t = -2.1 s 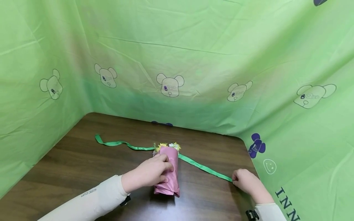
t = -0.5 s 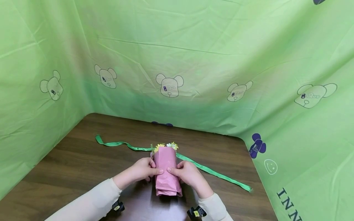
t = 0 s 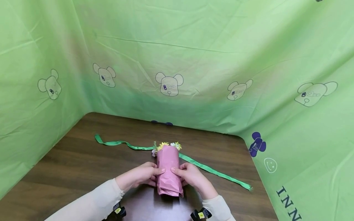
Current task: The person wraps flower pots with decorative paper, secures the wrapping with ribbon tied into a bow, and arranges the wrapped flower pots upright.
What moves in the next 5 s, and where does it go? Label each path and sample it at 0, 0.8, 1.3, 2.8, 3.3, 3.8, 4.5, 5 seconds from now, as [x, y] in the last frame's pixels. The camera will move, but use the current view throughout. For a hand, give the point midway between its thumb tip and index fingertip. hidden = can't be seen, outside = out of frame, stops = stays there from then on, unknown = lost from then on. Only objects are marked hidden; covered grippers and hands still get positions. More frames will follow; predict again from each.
flower pot wrapped in pink paper: [169, 169] [174, 145] [172, 148] [171, 151] [171, 150] [171, 151] [171, 151] [172, 154]
green satin ribbon: [181, 156] [181, 156] [181, 156] hidden hidden [159, 152] stops
left hand: [166, 173] [173, 146] [171, 150] unknown
right hand: [178, 172] [182, 148] [180, 152] [174, 147] stops

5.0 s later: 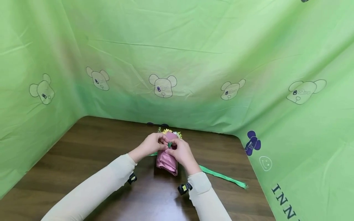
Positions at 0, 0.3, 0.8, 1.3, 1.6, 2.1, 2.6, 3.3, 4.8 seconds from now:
green satin ribbon: [154, 154] [170, 144] [171, 143] [171, 148] [171, 145] [171, 146] [172, 146] [173, 145] [165, 146]
left hand: [171, 146] [171, 148] [171, 146] [172, 148] [172, 148] [172, 148] [171, 149] [172, 156] [161, 153]
right hand: [170, 148] [171, 147] [186, 138] [216, 143] [223, 149] [231, 174] [230, 178] [190, 125] [165, 148]

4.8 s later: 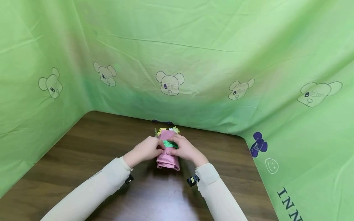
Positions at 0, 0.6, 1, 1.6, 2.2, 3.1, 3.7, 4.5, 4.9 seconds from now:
left hand: [166, 151] [163, 152] [156, 148] [167, 146] [170, 150] [166, 147] [163, 146] [171, 149] [170, 149]
right hand: [170, 147] [170, 150] [171, 152] [170, 152] [171, 153] [180, 150] [181, 152] [182, 155] [180, 156]

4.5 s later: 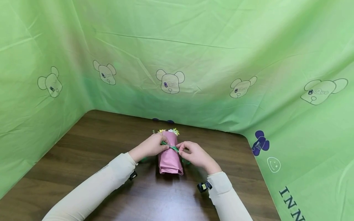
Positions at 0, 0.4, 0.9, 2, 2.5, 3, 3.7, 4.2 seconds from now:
left hand: [172, 148] [170, 148] [170, 149] [170, 147] [171, 145] [170, 148] [165, 147] [164, 147]
right hand: [183, 154] [180, 155] [176, 155] [176, 151] [174, 147] [176, 148] stops

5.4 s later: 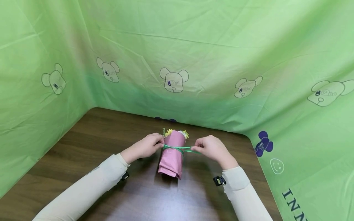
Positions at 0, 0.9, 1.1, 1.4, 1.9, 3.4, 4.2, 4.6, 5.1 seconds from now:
left hand: [166, 147] [167, 147] [168, 145] [167, 146] [160, 149] [165, 145] [173, 142] [173, 142] [176, 145]
right hand: [198, 151] [200, 147] [187, 147] [184, 151] [191, 152] [192, 152] [186, 142] [187, 143] [182, 142]

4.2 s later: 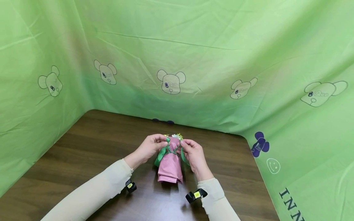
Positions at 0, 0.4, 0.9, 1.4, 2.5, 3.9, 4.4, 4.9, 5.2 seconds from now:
left hand: [171, 143] [171, 142] [174, 146] [176, 145] [173, 147] [172, 145] [168, 145] [165, 147] [165, 149]
right hand: [184, 143] [185, 144] [180, 142] [178, 144] [177, 149] [180, 147] [183, 149] [186, 151] [187, 153]

